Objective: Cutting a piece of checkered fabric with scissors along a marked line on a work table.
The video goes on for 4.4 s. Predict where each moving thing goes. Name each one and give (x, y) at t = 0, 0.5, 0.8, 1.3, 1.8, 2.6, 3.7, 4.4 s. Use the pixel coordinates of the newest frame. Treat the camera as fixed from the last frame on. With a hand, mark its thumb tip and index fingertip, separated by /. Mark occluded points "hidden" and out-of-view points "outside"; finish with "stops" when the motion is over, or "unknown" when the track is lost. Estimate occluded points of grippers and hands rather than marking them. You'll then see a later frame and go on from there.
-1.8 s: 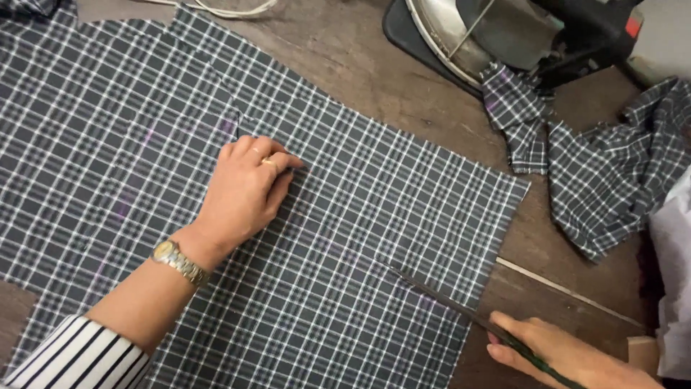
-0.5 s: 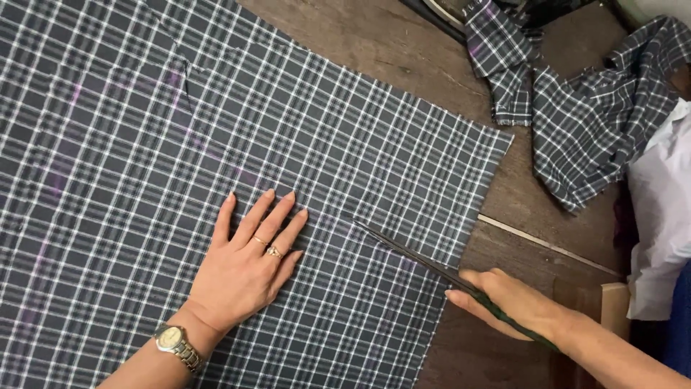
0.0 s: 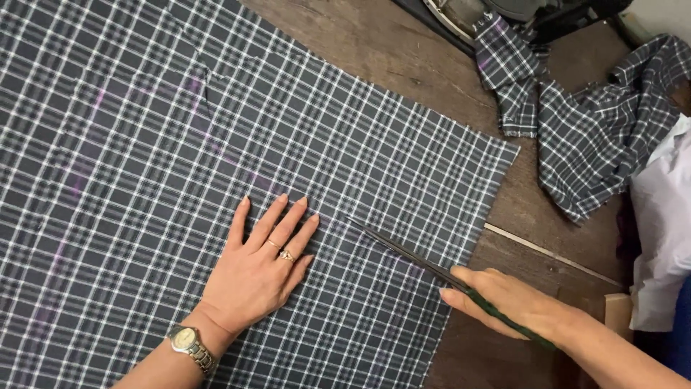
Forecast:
green-handled tailor's scissors: (449, 279) (451, 281) (429, 269) (429, 269) (411, 257) (408, 257) (402, 261) (402, 258)
left hand: (313, 260)/(320, 216) (313, 261)/(318, 216) (315, 261)/(315, 216) (315, 261)/(311, 218) (314, 262)/(306, 226) (310, 260)/(306, 225) (236, 218)/(251, 175) (235, 215)/(248, 173)
right hand: (440, 293)/(474, 305) (459, 312)/(454, 276) (417, 285)/(454, 294) (455, 317)/(437, 274) (404, 277)/(421, 260) (399, 269)/(414, 249) (395, 278)/(409, 293) (401, 283)/(420, 274)

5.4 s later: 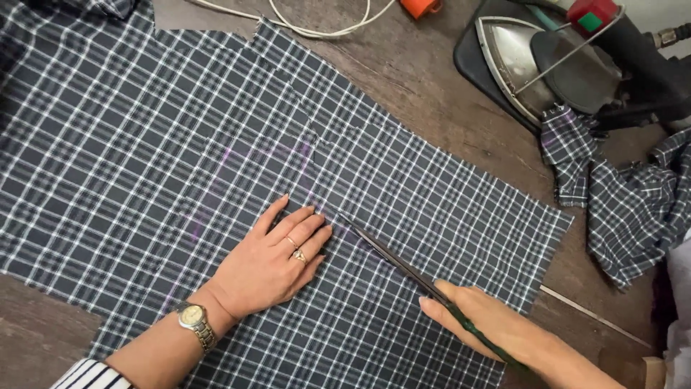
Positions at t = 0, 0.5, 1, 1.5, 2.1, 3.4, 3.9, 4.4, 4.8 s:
green-handled tailor's scissors: (434, 291) (427, 292) (412, 284) (418, 290) (402, 292) (369, 298) (345, 296) (328, 289) (321, 288)
left hand: (326, 261)/(332, 230) (325, 261)/(331, 229) (321, 260)/(326, 229) (300, 237)/(310, 210) (278, 205)/(306, 177) (270, 205)/(301, 171) (273, 203)/(300, 161) (273, 203)/(296, 154) (272, 202)/(295, 153)
right hand: (414, 299)/(455, 320) (409, 300)/(438, 316) (396, 300)/(418, 321) (405, 306)/(409, 317) (392, 303)/(410, 334) (349, 301)/(372, 336) (329, 298)/(347, 337) (307, 287)/(320, 326) (303, 284)/(315, 328)

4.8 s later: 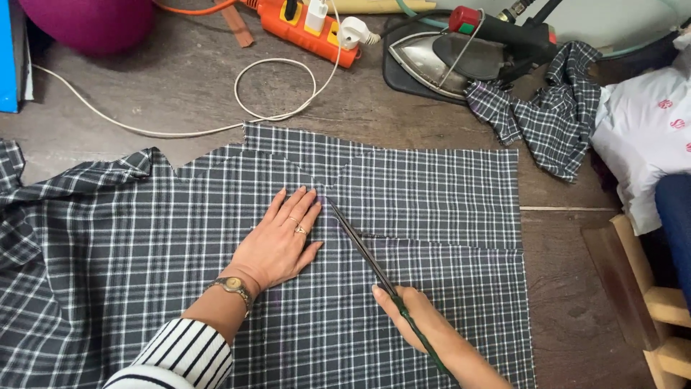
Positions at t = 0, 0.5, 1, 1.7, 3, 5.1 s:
green-handled tailor's scissors: (387, 285) (371, 282) (364, 280) (426, 302) (559, 287) hidden
left hand: (323, 245)/(320, 203) (323, 245)/(321, 201) (325, 245)/(322, 201) (329, 248)/(343, 209) (522, 259)/(520, 253) outside
right hand: (373, 289)/(397, 313) (358, 285)/(379, 314) (347, 277)/(363, 310) (412, 308)/(421, 330) (557, 307)/(571, 304) unknown

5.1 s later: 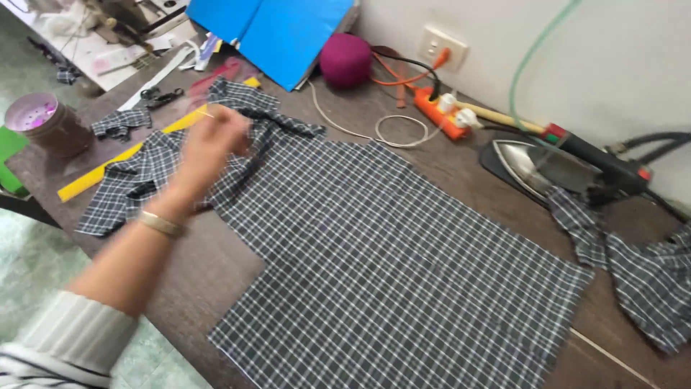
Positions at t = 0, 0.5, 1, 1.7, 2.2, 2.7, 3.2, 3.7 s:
green-handled tailor's scissors: hidden outside (591, 331) (660, 194) (526, 287) (396, 262) (387, 247) (379, 237)
checkered fabric strip: (497, 259) (497, 259) (484, 265) (509, 226) (481, 223) stops
left hand: (249, 124)/(246, 127) (265, 64)/(268, 60) unknown

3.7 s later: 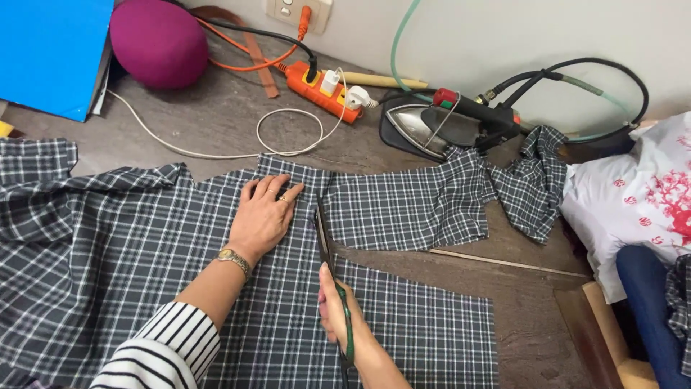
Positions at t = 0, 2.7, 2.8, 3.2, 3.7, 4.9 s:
green-handled tailor's scissors: (334, 281) (422, 235) (423, 231) (396, 204) (379, 194) (376, 189)
left hand: (292, 204)/(300, 184) (331, 266)/(323, 239) (330, 260)/(321, 234) (333, 254)/(321, 224) stops
right hand: (324, 262)/(324, 299) (441, 237)/(428, 240) (423, 230)/(436, 250) (398, 205)/(409, 223) (388, 200)/(391, 204) (381, 200)/(391, 194)

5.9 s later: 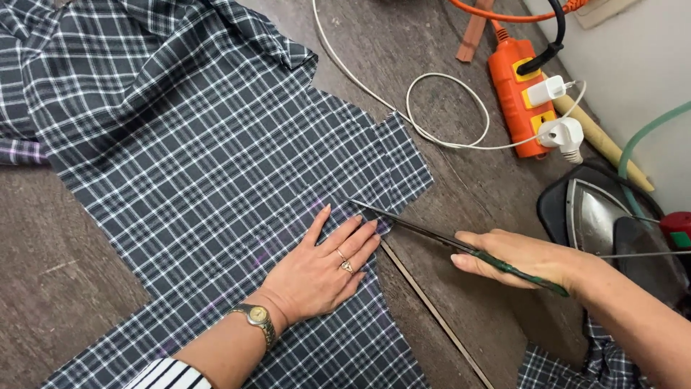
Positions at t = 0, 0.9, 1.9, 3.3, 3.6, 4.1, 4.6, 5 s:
green-handled tailor's scissors: (458, 245) (445, 244) (444, 246) (440, 271) (416, 279) (392, 287) (380, 286) (375, 287)
left hand: (367, 282)/(381, 239) (368, 280)/(378, 241) (368, 280)/(377, 242) (324, 251)/(331, 210) (309, 240)/(318, 195) (306, 244)/(315, 198) stops
right hand: (454, 262)/(458, 259) (443, 263)/(440, 239) (435, 263)/(451, 267) (434, 286)/(443, 260) (401, 289)/(421, 270) (372, 291)/(404, 278) (356, 289)/(374, 281) (358, 289)/(394, 320)

